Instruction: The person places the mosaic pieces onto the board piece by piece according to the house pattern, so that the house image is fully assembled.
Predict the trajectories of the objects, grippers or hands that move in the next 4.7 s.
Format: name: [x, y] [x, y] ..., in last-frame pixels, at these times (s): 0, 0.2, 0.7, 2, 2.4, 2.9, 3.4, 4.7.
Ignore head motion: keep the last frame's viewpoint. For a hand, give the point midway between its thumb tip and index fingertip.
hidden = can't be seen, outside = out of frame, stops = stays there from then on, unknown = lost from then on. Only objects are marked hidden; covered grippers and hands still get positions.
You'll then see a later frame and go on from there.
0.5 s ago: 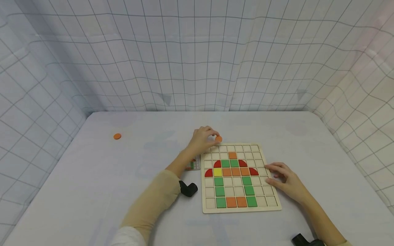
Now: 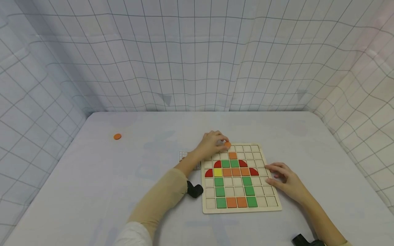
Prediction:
round orange mosaic piece: [118, 137] [118, 137] [118, 137] [118, 137] [118, 137] [118, 137] [117, 138] [187, 120]
left hand: [223, 145] [224, 146] [226, 148] [190, 132] [144, 128] [111, 134] [111, 136] [182, 120]

